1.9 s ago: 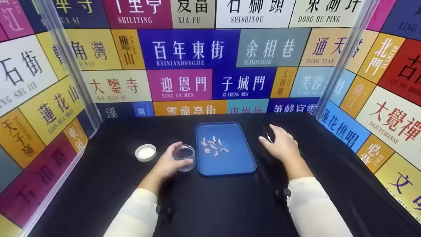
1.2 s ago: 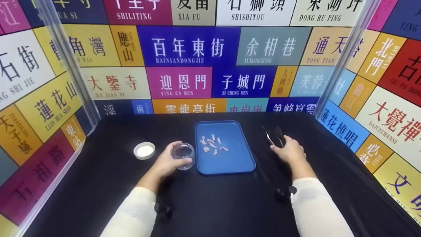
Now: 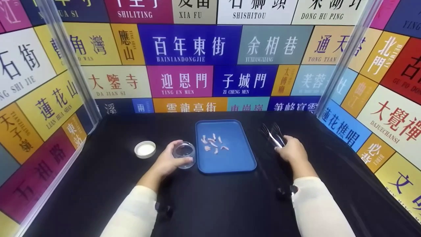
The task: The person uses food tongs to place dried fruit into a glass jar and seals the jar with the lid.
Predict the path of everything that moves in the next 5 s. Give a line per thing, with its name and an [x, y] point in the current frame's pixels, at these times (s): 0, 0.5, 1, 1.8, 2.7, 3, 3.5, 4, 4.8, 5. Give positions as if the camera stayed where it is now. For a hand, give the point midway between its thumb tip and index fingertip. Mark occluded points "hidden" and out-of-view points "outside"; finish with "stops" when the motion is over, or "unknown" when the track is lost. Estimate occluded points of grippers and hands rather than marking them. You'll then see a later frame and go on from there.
black and steel food tongs: [275, 137] [267, 131] [253, 134] [239, 144] [238, 148] [238, 147] [235, 144] [225, 142] [208, 145] [206, 146]
right hand: [284, 138] [277, 133] [262, 134] [250, 144] [249, 148] [250, 148] [246, 145] [237, 143] [219, 147] [217, 147]

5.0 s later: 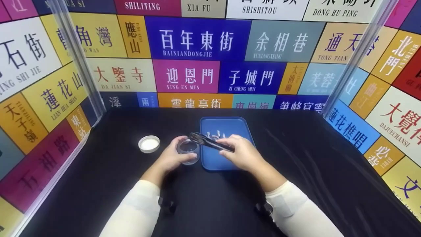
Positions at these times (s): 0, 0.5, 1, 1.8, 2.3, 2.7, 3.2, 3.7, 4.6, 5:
black and steel food tongs: [210, 142] [209, 143] [211, 140] [229, 132] [235, 135] stops
right hand: [222, 144] [219, 145] [221, 141] [241, 134] [247, 137] stops

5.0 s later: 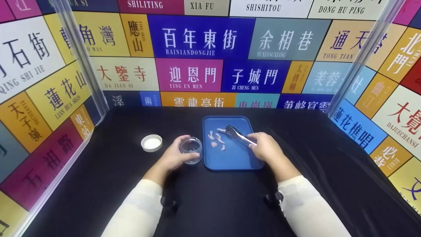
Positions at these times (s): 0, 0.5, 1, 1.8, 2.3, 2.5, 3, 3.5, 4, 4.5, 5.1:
black and steel food tongs: [241, 135] [241, 134] [240, 136] [243, 137] [243, 135] [241, 133] [236, 130] [227, 131] [220, 134] [212, 139] [216, 135]
right hand: [253, 138] [253, 137] [254, 138] [255, 139] [255, 137] [254, 135] [249, 133] [240, 133] [232, 136] [225, 141] [228, 136]

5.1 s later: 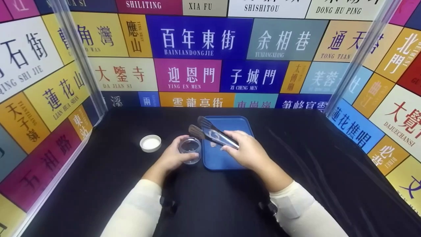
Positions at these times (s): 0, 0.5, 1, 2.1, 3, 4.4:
black and steel food tongs: [214, 135] [224, 130] [228, 132] [231, 140] [234, 141] [233, 137]
right hand: [227, 136] [237, 133] [241, 134] [246, 142] [248, 143] [248, 139]

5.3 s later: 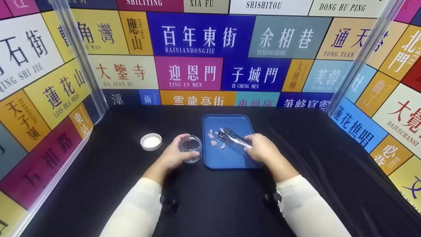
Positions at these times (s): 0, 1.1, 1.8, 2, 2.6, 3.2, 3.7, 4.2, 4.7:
black and steel food tongs: [235, 138] [236, 136] [225, 134] [220, 136] [212, 140] [211, 141] [212, 139] [224, 132] [234, 130]
right hand: [249, 139] [249, 138] [238, 136] [233, 138] [225, 142] [224, 143] [225, 141] [237, 135] [247, 132]

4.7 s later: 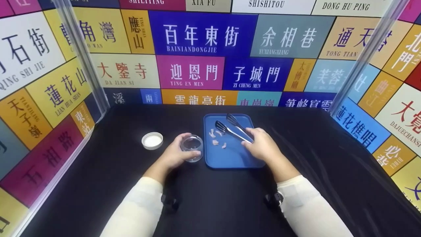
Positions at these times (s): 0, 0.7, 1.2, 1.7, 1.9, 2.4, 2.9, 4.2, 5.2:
black and steel food tongs: [236, 129] [238, 134] [239, 135] [240, 136] [240, 135] [240, 133] [238, 129] [221, 131] [215, 137]
pale dried fruit strip: hidden hidden hidden [223, 130] [223, 129] [223, 127] [220, 121] [196, 123] [187, 132]
right hand: [249, 132] [252, 136] [252, 138] [252, 139] [252, 138] [252, 137] [252, 132] [236, 134] [229, 139]

